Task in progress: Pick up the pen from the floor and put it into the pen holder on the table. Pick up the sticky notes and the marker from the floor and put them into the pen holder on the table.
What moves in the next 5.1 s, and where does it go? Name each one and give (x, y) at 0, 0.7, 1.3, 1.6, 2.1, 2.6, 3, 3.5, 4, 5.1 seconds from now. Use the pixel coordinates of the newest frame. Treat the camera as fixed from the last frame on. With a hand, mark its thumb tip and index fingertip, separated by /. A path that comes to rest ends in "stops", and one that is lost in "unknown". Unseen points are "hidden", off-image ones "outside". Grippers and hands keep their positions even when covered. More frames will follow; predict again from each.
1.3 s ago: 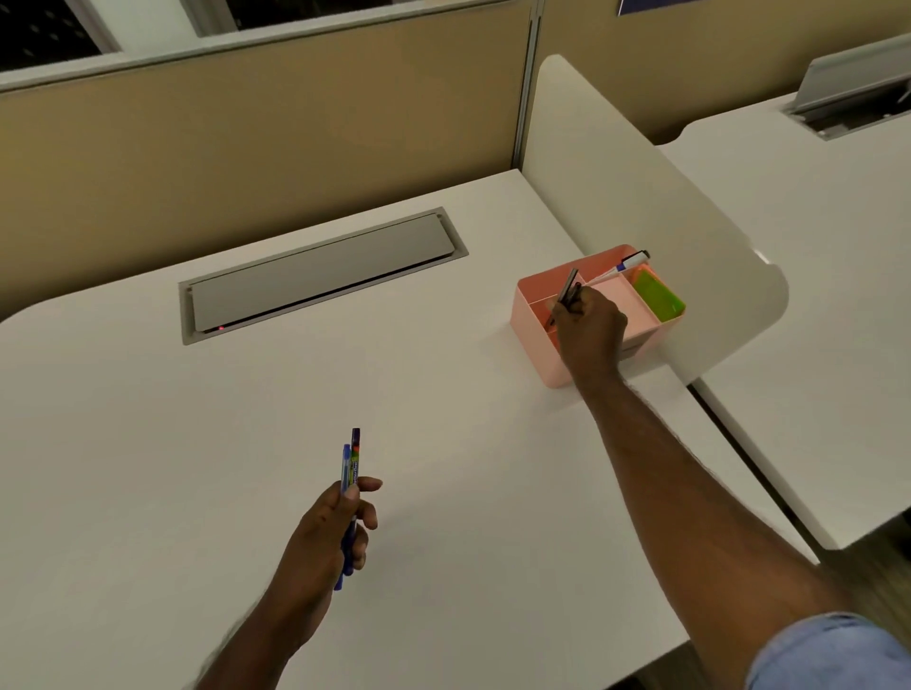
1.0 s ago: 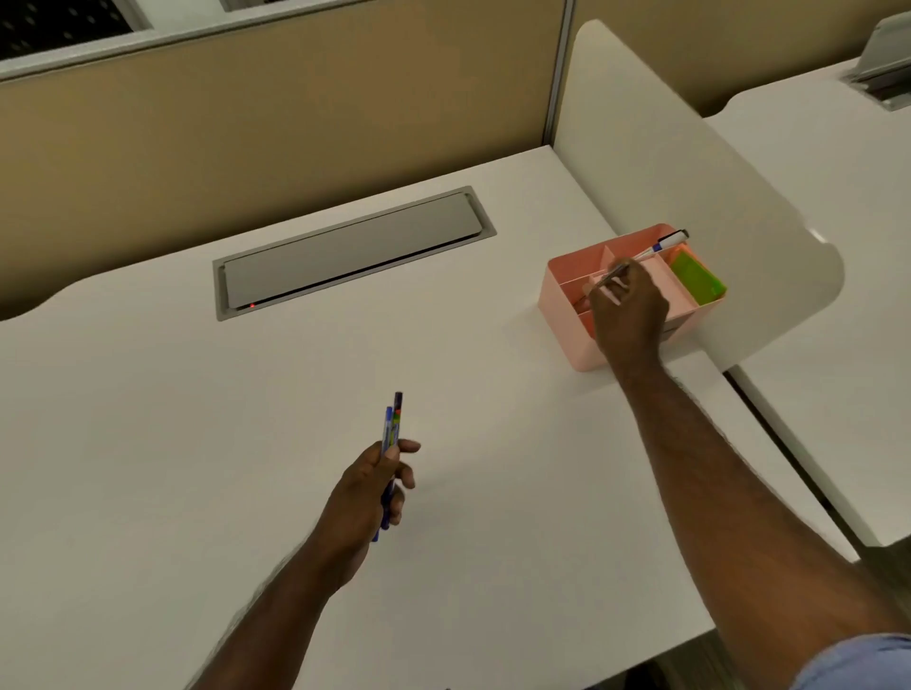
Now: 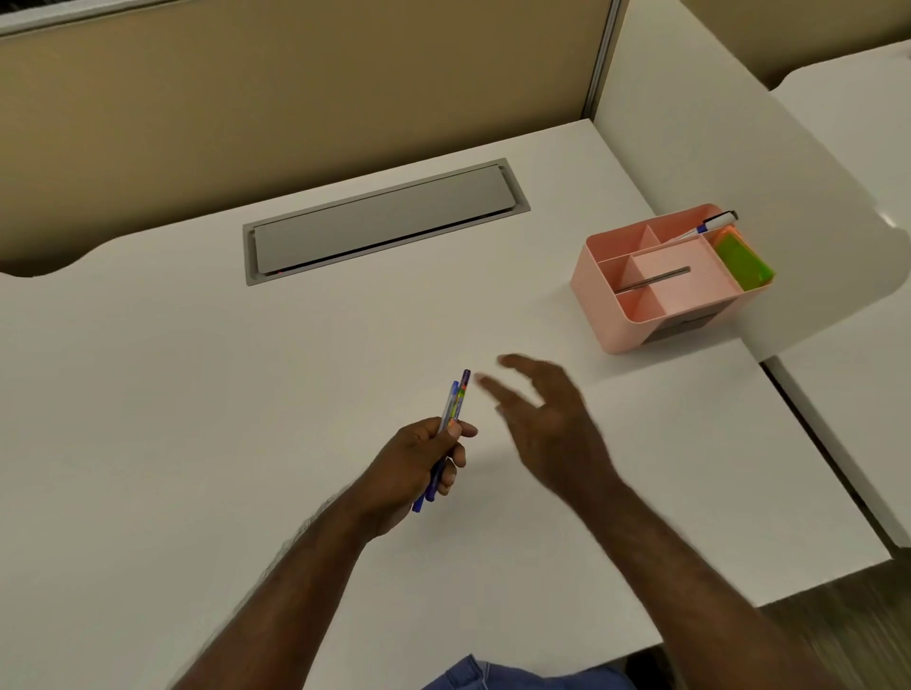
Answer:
blue ballpoint pen: (437, 444) (645, 314) (658, 307) (668, 306) (660, 316) stops
multicolored patterned pen: (450, 432) (652, 323) (664, 315) (654, 300) (621, 293) stops
left hand: (456, 422)/(477, 435) (394, 402)/(383, 385) (397, 486)/(354, 412) (382, 485)/(354, 415) (385, 536)/(372, 459) outside outside outside outside outside
right hand: (511, 398)/(485, 369) (626, 331)/(628, 315) (635, 299)/(650, 293) (650, 302)/(683, 286) (642, 544)/(675, 521) outside outside outside outside outside

